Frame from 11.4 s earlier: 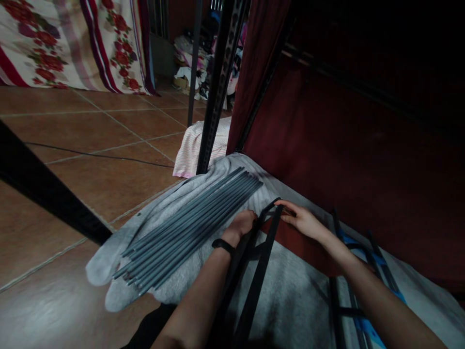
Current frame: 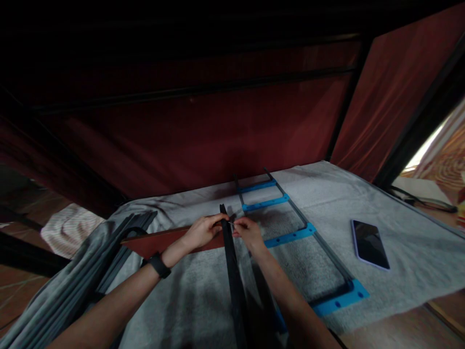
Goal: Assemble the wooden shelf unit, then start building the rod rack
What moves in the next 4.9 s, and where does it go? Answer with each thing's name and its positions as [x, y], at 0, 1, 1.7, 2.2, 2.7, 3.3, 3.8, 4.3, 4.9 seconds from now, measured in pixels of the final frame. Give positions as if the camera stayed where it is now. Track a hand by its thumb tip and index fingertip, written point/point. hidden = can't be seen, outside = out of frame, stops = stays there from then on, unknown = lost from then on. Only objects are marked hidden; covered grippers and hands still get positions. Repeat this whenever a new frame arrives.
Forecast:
small metal hex key: [232, 222] [234, 220] [234, 217] [236, 214] [232, 213] [229, 213] [228, 213] [229, 214] [236, 226]
left hand: [220, 228]/[228, 219] [219, 219]/[221, 218] [223, 223]/[226, 220] [224, 217]/[226, 215] [223, 219]/[225, 217] [222, 220]/[222, 220] [221, 220]/[226, 208] [222, 221]/[230, 208] [224, 220]/[231, 217]
right hand: [233, 224]/[234, 225] [238, 223]/[236, 223] [239, 220]/[234, 220] [242, 215]/[236, 213] [237, 212]/[230, 212] [230, 213]/[224, 210] [232, 214]/[224, 209] [230, 213]/[225, 209] [240, 232]/[233, 231]

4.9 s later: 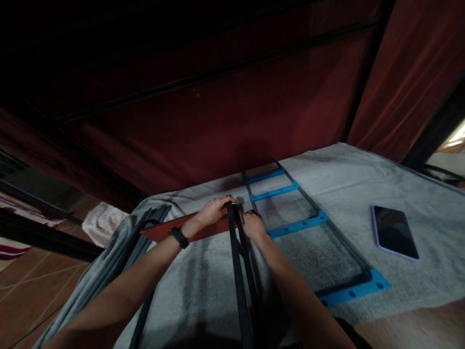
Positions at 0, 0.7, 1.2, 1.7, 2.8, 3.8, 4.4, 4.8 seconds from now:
left hand: [230, 210]/[236, 208] [225, 210]/[230, 208] [226, 213]/[233, 200] [225, 212]/[232, 201] [226, 212]/[233, 203] [225, 212]/[232, 202] [223, 210]/[230, 197] unknown

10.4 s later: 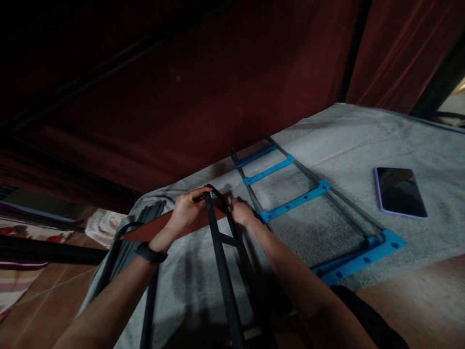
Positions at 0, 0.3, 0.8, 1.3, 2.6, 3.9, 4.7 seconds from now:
small metal hex key: [231, 206] [232, 208] [232, 209] [232, 209] [226, 200] [215, 194] [216, 192]
left hand: [208, 199]/[211, 190] [208, 200]/[210, 191] [207, 200]/[211, 192] [208, 200]/[212, 192] [210, 202]/[215, 193] [211, 203]/[209, 207] [211, 203]/[213, 188]
right hand: [230, 209]/[230, 207] [230, 209]/[230, 212] [231, 213]/[229, 215] [235, 215]/[232, 213] [227, 202]/[225, 204] [213, 194]/[215, 199] [215, 191]/[217, 197]

